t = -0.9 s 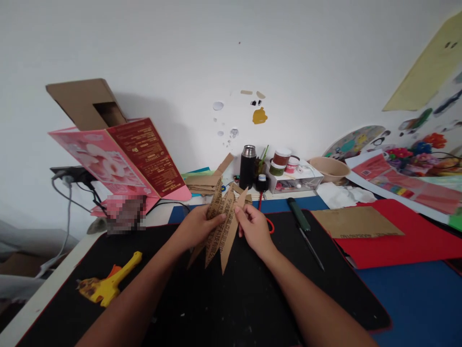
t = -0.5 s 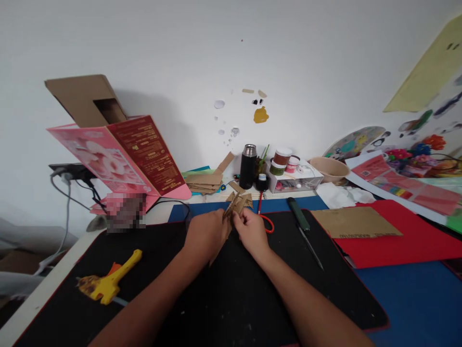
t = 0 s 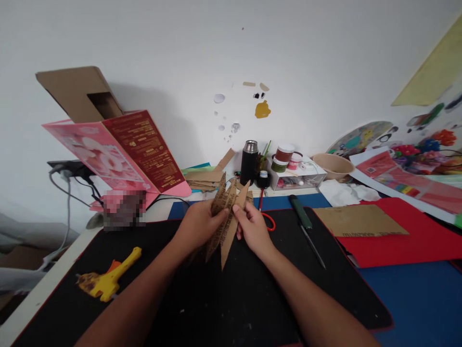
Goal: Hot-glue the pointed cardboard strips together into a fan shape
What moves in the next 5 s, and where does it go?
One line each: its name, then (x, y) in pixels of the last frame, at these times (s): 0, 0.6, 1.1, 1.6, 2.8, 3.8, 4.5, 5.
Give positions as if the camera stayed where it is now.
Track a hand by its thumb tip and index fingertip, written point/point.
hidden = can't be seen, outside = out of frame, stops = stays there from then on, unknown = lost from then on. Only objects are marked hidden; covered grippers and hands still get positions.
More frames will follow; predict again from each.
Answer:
joined pointed cardboard strips: (224, 220) (220, 226) (221, 228) (224, 225) (221, 215) (217, 215) (217, 220) (210, 226)
left hand: (228, 209)/(226, 214) (231, 211)/(235, 214) (238, 215)/(236, 221) (237, 215)/(235, 217) (229, 205)/(224, 212) (227, 205)/(219, 211) (229, 208)/(228, 206) (224, 216)/(224, 216)
right hand: (234, 206)/(238, 217) (243, 201)/(234, 217) (238, 206)/(229, 215) (240, 206)/(233, 216) (229, 217)/(224, 226) (223, 222)/(218, 230) (241, 205)/(224, 222) (240, 205)/(227, 225)

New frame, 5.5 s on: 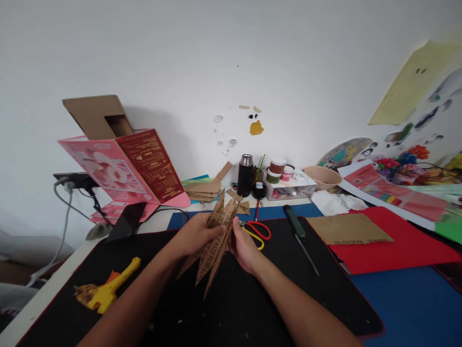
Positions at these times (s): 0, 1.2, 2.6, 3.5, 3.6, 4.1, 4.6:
joined pointed cardboard strips: (212, 241) (214, 222) (209, 223) (209, 220) (211, 219) (216, 212) (217, 210)
left hand: (228, 229)/(228, 234) (222, 212)/(220, 207) (204, 192)/(226, 206) (220, 199)/(215, 208) (221, 199)/(218, 209) (230, 217)/(225, 214) (231, 216)/(224, 215)

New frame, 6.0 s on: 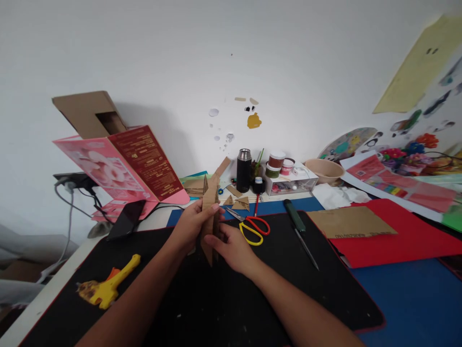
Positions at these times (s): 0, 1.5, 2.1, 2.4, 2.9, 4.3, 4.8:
left hand: (221, 204)/(219, 207) (220, 200)/(222, 207) (219, 201)/(222, 209) (220, 202)/(224, 197) (211, 199)/(215, 202) (212, 201)/(230, 208) (219, 204)/(228, 210)
right hand: (204, 237)/(205, 235) (208, 234)/(204, 226) (209, 233)/(206, 235) (213, 225)/(211, 223) (218, 219)/(213, 226) (221, 218)/(219, 230) (217, 221)/(222, 231)

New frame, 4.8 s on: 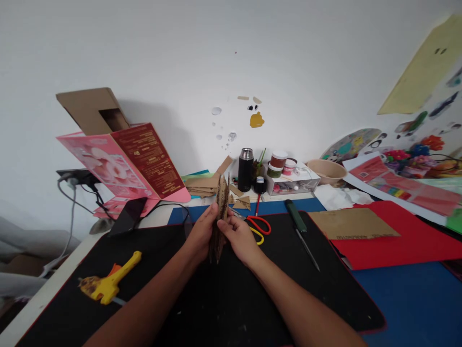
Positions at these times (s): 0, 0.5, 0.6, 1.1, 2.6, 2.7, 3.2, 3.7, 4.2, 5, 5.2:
joined pointed cardboard strips: (219, 216) (214, 218) (213, 219) (218, 223) (215, 229) (213, 229) (214, 234) stops
left hand: (220, 204)/(229, 209) (210, 196)/(229, 207) (211, 197)/(229, 208) (218, 202)/(233, 209) (225, 215)/(227, 211) (225, 214)/(227, 211) (227, 220)/(228, 229) (231, 220)/(230, 227) (229, 218)/(229, 218) (225, 207)/(227, 213) (227, 210)/(227, 213)
right hand: (218, 220)/(222, 230) (220, 218)/(216, 231) (226, 214)/(215, 228) (227, 212)/(218, 224) (240, 203)/(227, 212) (235, 207)/(226, 215) (229, 213)/(227, 218) (230, 211)/(229, 218) (228, 213)/(227, 215) stops

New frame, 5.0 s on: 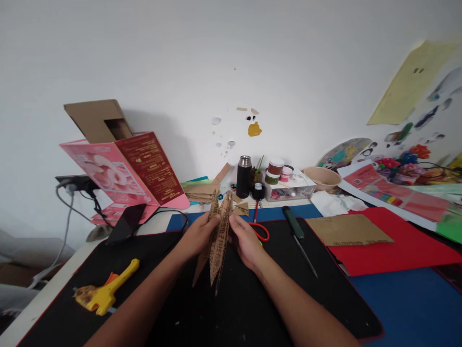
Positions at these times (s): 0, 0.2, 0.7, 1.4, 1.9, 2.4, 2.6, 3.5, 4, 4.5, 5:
joined pointed cardboard strips: (217, 239) (216, 239) (217, 243) (222, 244) (220, 243) (221, 252) (226, 251) (232, 245) (240, 232) (238, 227) (232, 235)
left hand: (225, 214)/(227, 219) (226, 216)/(227, 219) (228, 219)/(232, 223) (235, 232)/(237, 226) (235, 234)/(234, 230) (235, 240)/(237, 245) (239, 241)/(243, 238) (243, 247)/(242, 237) (247, 242)/(248, 241) (244, 236)/(243, 241) (237, 246)/(233, 248)
right hand: (230, 216)/(223, 220) (230, 217)/(223, 219) (226, 221)/(221, 224) (228, 218)/(225, 227) (229, 217)/(226, 227) (231, 216)/(220, 220) (229, 216)/(224, 222) (230, 215)/(225, 225) (246, 205)/(235, 209) (233, 213)/(228, 222) (243, 206)/(233, 212)

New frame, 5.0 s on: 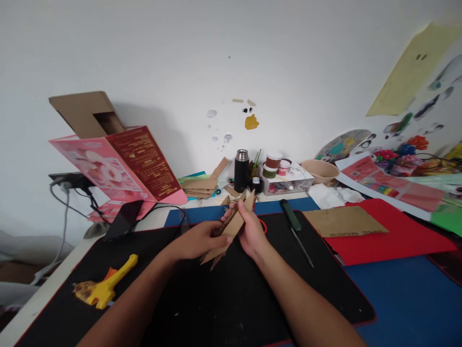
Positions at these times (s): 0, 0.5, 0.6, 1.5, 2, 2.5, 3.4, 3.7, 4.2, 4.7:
joined pointed cardboard strips: (229, 229) (222, 226) (220, 224) (227, 205) (219, 205) (217, 204) (221, 206) stops
left hand: (233, 240)/(230, 242) (220, 237)/(221, 232) (215, 236)/(214, 231) (230, 218)/(232, 221) (214, 204)/(214, 207) (211, 203)/(215, 204) (216, 206)/(220, 208) stops
right hand: (239, 201)/(230, 207) (235, 204)/(226, 206) (231, 207)/(222, 208) (243, 198)/(235, 197) (239, 201)/(228, 204) (237, 202)/(225, 212) (239, 202)/(227, 203) (240, 201)/(229, 200) (240, 202)/(229, 201) (233, 205)/(227, 208)

